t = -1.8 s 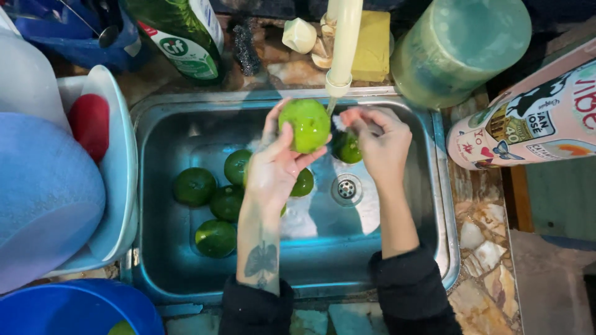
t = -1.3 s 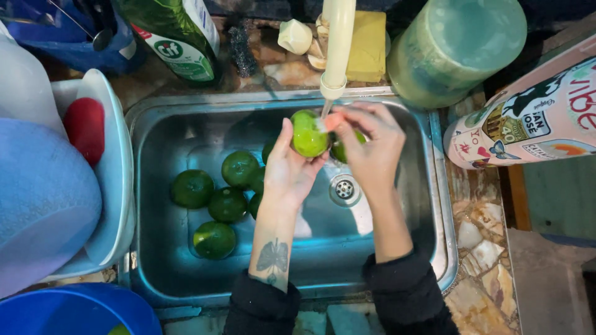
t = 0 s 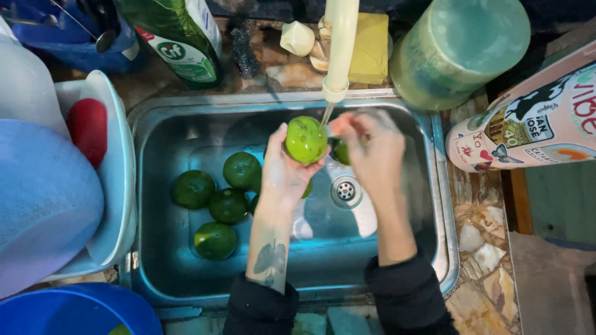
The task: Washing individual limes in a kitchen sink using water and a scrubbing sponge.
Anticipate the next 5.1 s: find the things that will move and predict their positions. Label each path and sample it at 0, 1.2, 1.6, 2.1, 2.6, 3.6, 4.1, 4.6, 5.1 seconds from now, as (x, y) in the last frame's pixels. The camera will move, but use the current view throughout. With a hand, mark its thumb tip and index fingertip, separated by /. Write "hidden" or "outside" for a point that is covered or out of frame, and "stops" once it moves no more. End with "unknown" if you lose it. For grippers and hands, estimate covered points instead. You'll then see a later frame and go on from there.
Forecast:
small pink scrubbing brush: (340, 125) (355, 85) (337, 102) (353, 107) (352, 120) (305, 152) (323, 136) (319, 138) (310, 155)
green lime: (305, 140) outside outside stops
green lime: (268, 151) (268, 151) (268, 151) (277, 149) (324, 144) (313, 162) (314, 154) (303, 150) (300, 153)
left hand: (281, 126)/(308, 122) (121, 333)/outside outside (280, 170)/(263, 143) (322, 167)/(307, 130) (331, 169)/(306, 133) (329, 172)/(303, 130) (323, 169)/(296, 129) (323, 170)/(297, 131)
right hand: (344, 124)/(346, 117) (367, 91)/(359, 89) (340, 101)/(339, 96) (355, 104)/(357, 98) (360, 117)/(358, 111) (317, 152)/(314, 136) (326, 141)/(326, 126) (324, 143)/(323, 128) (321, 152)/(317, 136)

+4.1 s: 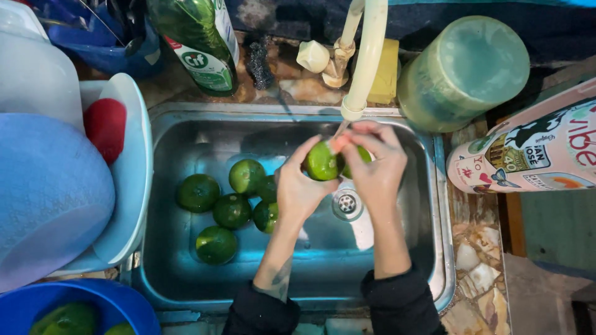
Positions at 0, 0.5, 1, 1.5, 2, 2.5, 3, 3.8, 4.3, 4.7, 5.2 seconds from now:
small pink scrubbing brush: (338, 143) (334, 145) (323, 161) (321, 157) (338, 154) (334, 150) (344, 150) (326, 160) (334, 150) (323, 158) (325, 161)
green lime: (322, 161) (312, 156) (309, 158) (314, 165) (313, 159) (320, 162) (323, 167) (314, 174) (322, 169) (313, 164) (316, 167)
left hand: (339, 179)/(318, 137) (333, 175)/(310, 134) (333, 177)/(311, 137) (337, 177)/(320, 136) (329, 172)/(311, 139) (294, 151)/(325, 146) (306, 156)/(323, 145) (340, 189)/(324, 155) (297, 155)/(314, 141) (323, 175)/(316, 143) (337, 181)/(317, 143)
right hand: (340, 149)/(342, 134) (338, 150)/(339, 136) (334, 159)/(333, 143) (330, 161)/(328, 146) (345, 154)/(347, 140) (338, 153)/(342, 140) (349, 153)/(351, 138) (339, 159)/(340, 147) (340, 155)/(344, 141) (335, 157)/(339, 142) (337, 162)/(341, 148)

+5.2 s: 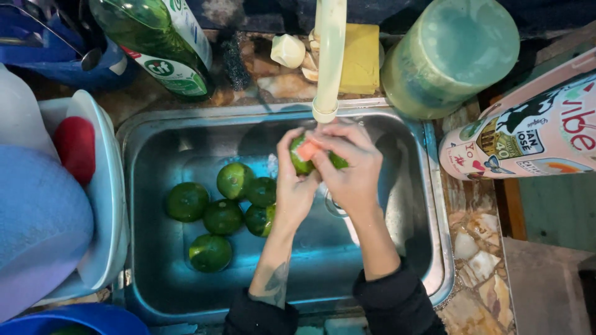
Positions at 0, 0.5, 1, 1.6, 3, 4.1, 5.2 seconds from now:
small pink scrubbing brush: (307, 149) (324, 137) (303, 151) (305, 145) (315, 128) (297, 148) (300, 149)
green lime: (303, 155) (296, 147) (297, 143) (294, 143) (306, 149) (294, 150) (294, 159)
left hand: (325, 168)/(299, 131) (298, 155)/(282, 126) (283, 147)/(291, 131) (272, 144)/(300, 128) (285, 144)/(306, 131) (266, 145)/(299, 135) (262, 146)/(301, 139)
right hand: (320, 149)/(322, 133) (328, 140)/(330, 124) (314, 150)/(311, 133) (318, 143)/(319, 128) (317, 139)/(319, 123) (311, 154)/(310, 139) (310, 153)/(310, 139)

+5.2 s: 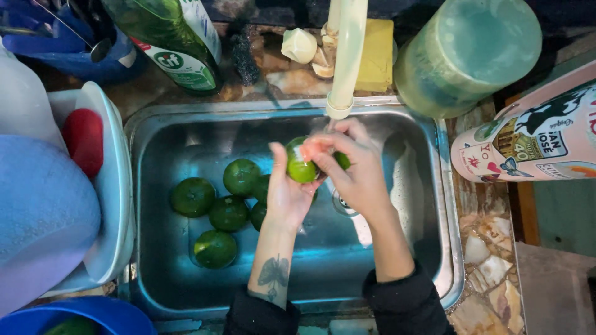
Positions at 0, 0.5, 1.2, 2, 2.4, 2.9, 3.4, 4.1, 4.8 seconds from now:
small pink scrubbing brush: (310, 150) (329, 139) (316, 159) (338, 141) (341, 140) (344, 140) (342, 135) (357, 136) (324, 143)
green lime: (302, 160) (308, 155) (300, 153) (311, 157) (305, 196) outside outside outside outside
green lime: hidden hidden hidden (307, 191) (307, 191) (307, 191) (307, 191) (312, 186) (306, 169)
left hand: (270, 146)/(309, 140) (275, 144)/(317, 137) (270, 144)/(309, 140) (287, 144)/(312, 137) (301, 225)/(296, 175) outside/(147, 323) outside (319, 187)/(323, 167) (333, 186)/(306, 140)
right hand: (320, 154)/(320, 140) (331, 148)/(337, 136) (324, 164)/(322, 146) (343, 142)/(344, 132) (346, 143)/(346, 134) (350, 144)/(352, 133) (346, 138)/(345, 127) (364, 138)/(363, 129) (330, 145)/(329, 134)

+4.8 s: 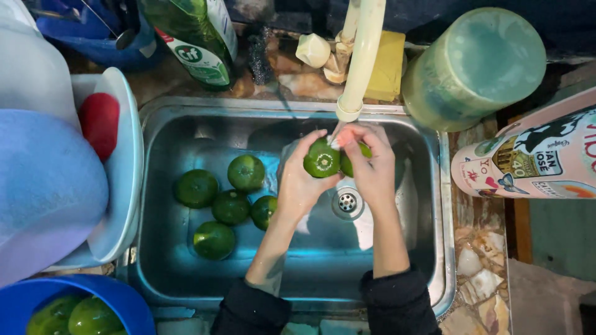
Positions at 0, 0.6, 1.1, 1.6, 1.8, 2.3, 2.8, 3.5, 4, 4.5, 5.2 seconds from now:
small pink scrubbing brush: (341, 139) (341, 148) (336, 148) (324, 153) (334, 150) (325, 153) (339, 149) (354, 138) (326, 145) (346, 137) (339, 141)
green lime: (321, 159) (322, 160) (320, 162) (320, 165) (327, 169) (319, 164) (320, 161) (326, 152) (324, 158) (329, 150) (320, 152)
left hand: (344, 178)/(325, 133) (334, 175)/(318, 138) (339, 176)/(324, 141) (335, 185)/(318, 142) (336, 187)/(323, 143) (336, 185)/(323, 142) (334, 183)/(321, 142) (346, 171)/(324, 126) (303, 141)/(331, 137) (337, 164)/(323, 133) (337, 169)/(311, 136)
right hand: (346, 141)/(346, 131) (342, 152)/(346, 143) (339, 156)/(341, 143) (330, 157)/(329, 145) (337, 155)/(341, 144) (335, 154)/(337, 143) (342, 152)/(345, 143) (357, 141)/(354, 136) (335, 145)/(339, 132) (347, 141)/(350, 129) (348, 145)/(349, 131)

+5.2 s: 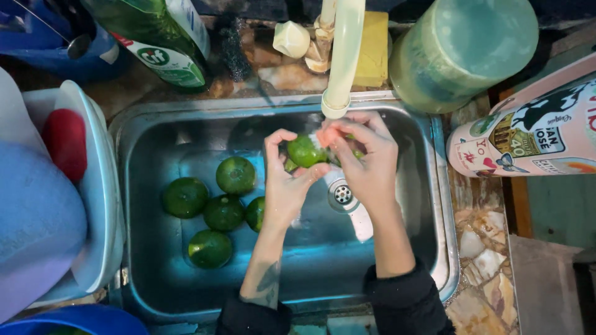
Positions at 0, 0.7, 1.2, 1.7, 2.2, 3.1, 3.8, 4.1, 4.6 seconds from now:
small pink scrubbing brush: (325, 136) (331, 129) (315, 146) (319, 140) (325, 134) (329, 135) (315, 155) (306, 163) (326, 139)
green lime: (306, 151) (313, 154) (304, 157) (319, 163) (317, 161) (310, 159) (311, 170) (301, 172) (306, 159)
left hand: (327, 166)/(295, 134) (338, 174)/(312, 133) (332, 171)/(306, 138) (332, 174)/(315, 140) (338, 179)/(316, 142) (332, 179)/(306, 131) (323, 179)/(311, 136) (319, 177)/(308, 136) (323, 179)/(304, 138)
right hand: (335, 139)/(334, 124) (336, 138)/(340, 123) (322, 154)/(326, 138) (323, 150)/(329, 136) (333, 141)/(335, 126) (333, 145)/(336, 134) (320, 161)/(323, 144) (315, 168)/(316, 151) (331, 142)/(332, 135)

